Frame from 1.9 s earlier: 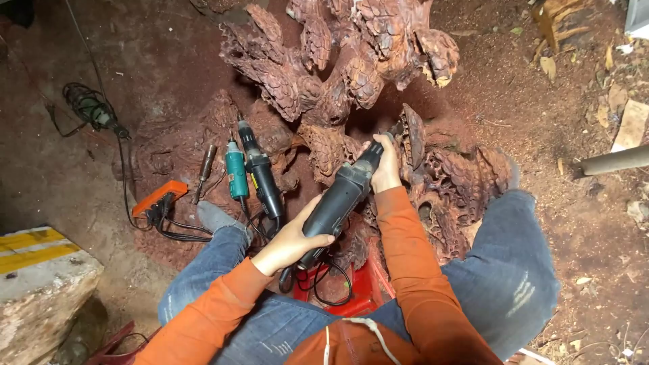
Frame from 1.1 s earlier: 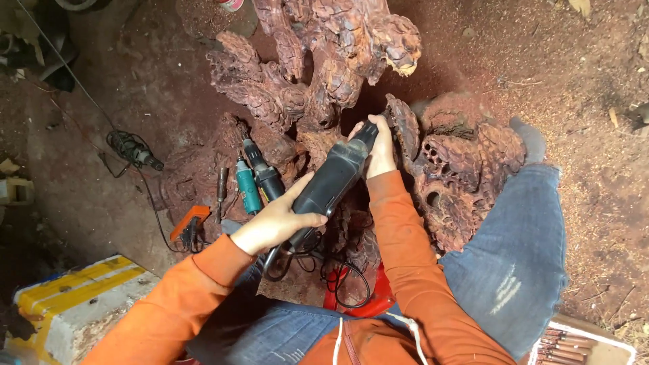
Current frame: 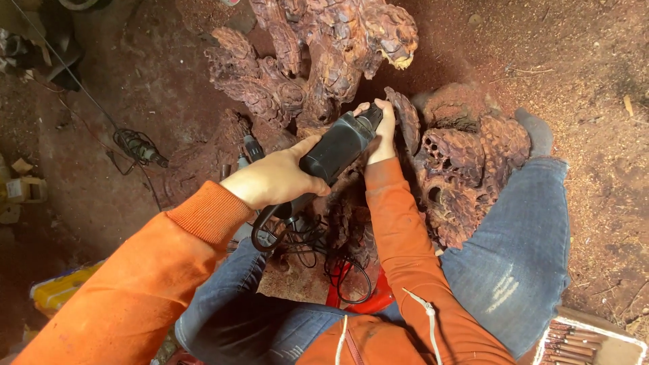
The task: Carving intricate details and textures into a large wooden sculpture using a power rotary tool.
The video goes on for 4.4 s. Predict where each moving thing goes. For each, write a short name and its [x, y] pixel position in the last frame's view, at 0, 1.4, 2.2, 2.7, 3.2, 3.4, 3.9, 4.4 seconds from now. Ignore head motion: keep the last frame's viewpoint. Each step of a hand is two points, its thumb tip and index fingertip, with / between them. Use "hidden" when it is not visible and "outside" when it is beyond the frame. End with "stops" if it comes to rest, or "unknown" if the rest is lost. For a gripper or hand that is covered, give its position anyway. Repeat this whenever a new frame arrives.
large black rotary grinder: [336, 150] [416, 203] [406, 204] [394, 211] [381, 212] [381, 216] stops
left hand: [328, 190]/[317, 142] [410, 249]/[392, 223] [400, 243]/[386, 216] [390, 254]/[376, 221] [374, 255]/[360, 223] [378, 258]/[363, 227] stops
right hand: [378, 98]/[373, 105] [404, 134]/[421, 133] [399, 135]/[411, 136] [393, 138]/[401, 138] [384, 134]/[395, 136] [380, 137]/[389, 139] [377, 141]/[385, 143] [376, 143]/[387, 140]

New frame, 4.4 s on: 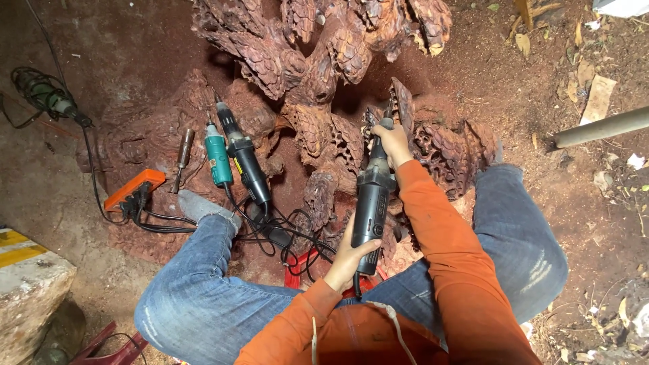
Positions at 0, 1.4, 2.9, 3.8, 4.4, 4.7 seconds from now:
large black rotary grinder: [372, 202] [374, 203] [376, 204] [362, 195] [349, 171] [349, 161]
left hand: [379, 237]/[356, 208] [381, 239]/[358, 209] [388, 236]/[364, 208] [376, 231]/[347, 201] [379, 197]/[346, 160] [386, 186]/[353, 147]
right hand: [370, 129]/[379, 129] [374, 130]/[383, 128] [373, 130]/[383, 127] [369, 124]/[376, 127] [375, 106]/[373, 117] [381, 104]/[373, 116]

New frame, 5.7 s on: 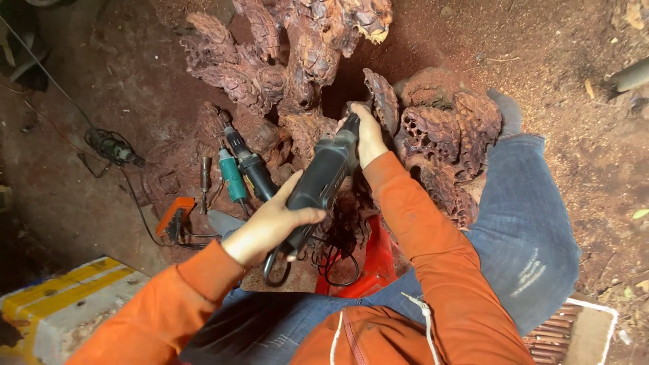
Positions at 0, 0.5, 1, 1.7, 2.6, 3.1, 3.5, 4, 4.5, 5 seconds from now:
large black rotary grinder: [323, 178] [349, 204] [341, 197] [320, 155] [321, 132] [322, 193] [365, 206] stops
left hand: [329, 214]/[306, 173] [349, 242]/[329, 207] [341, 235]/[323, 198] [315, 196]/[302, 150] [311, 164]/[299, 119] [314, 239]/[298, 197] [363, 244]/[344, 210] [368, 239]/[347, 206] [372, 246]/[350, 212] [368, 240]/[347, 207]
right hand: [352, 104]/[354, 115] [356, 124]/[365, 127] [357, 118]/[362, 123] [355, 104]/[355, 113] [357, 95]/[352, 104] [345, 123]/[348, 131] [375, 129]/[382, 130] [372, 127]/[378, 131] [374, 130]/[381, 133] [368, 130]/[374, 135]

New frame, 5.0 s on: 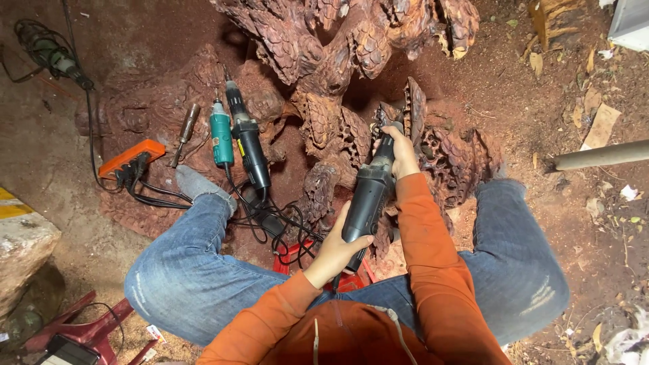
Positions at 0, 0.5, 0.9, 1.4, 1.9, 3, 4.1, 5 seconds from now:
left hand: [383, 234]/[358, 197] [380, 237]/[355, 200] [378, 235]/[354, 197] [376, 235]/[351, 199] [367, 237]/[343, 204] stops

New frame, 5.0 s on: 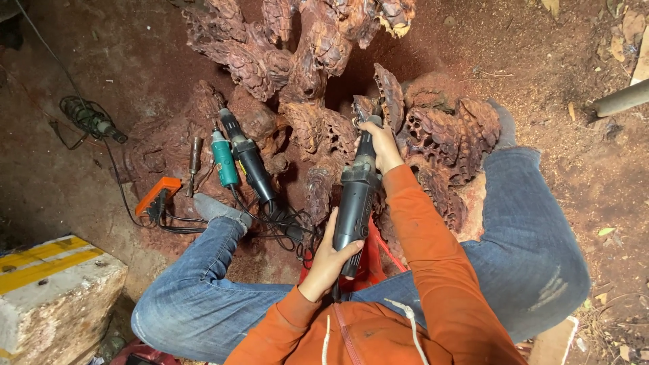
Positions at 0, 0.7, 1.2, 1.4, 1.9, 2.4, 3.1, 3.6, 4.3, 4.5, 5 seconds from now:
large black rotary grinder: [356, 201] [343, 186] [336, 182] [334, 186] [340, 194] [342, 197] [340, 198] stops
left hand: [363, 239]/[339, 208] [347, 218]/[325, 186] [344, 211]/[319, 174] [337, 216]/[314, 181] [341, 225]/[323, 193] [344, 229]/[327, 197] [343, 232]/[325, 198] [337, 219]/[320, 188] [332, 230]/[318, 195] stops
right hand: [361, 123]/[368, 126] [361, 112]/[366, 121] [360, 110]/[364, 118] [359, 112]/[362, 121] [360, 115]/[367, 124] [359, 120]/[367, 125] stops

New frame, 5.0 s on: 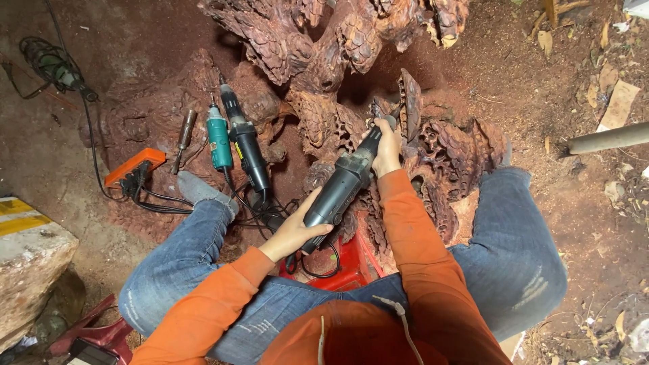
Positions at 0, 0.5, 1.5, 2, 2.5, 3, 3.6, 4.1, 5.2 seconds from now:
large black rotary grinder: [341, 190] [340, 188] [343, 192] [348, 190] [345, 192] [339, 218] [339, 241] [347, 223] [352, 193]
left hand: [337, 225]/[324, 187] [334, 224]/[323, 185] [340, 227]/[327, 190] [342, 226]/[329, 189] [341, 226]/[329, 190] [345, 261]/[324, 214] [327, 292]/[317, 244] [348, 264]/[337, 218] [336, 241]/[336, 188]
right hand: [375, 118]/[380, 126] [378, 118]/[377, 124] [376, 120]/[378, 126] [380, 118]/[380, 125] [375, 119]/[376, 124] [372, 133]/[373, 139] [379, 167]/[379, 165] [389, 156]/[392, 162] [403, 140]/[404, 145]

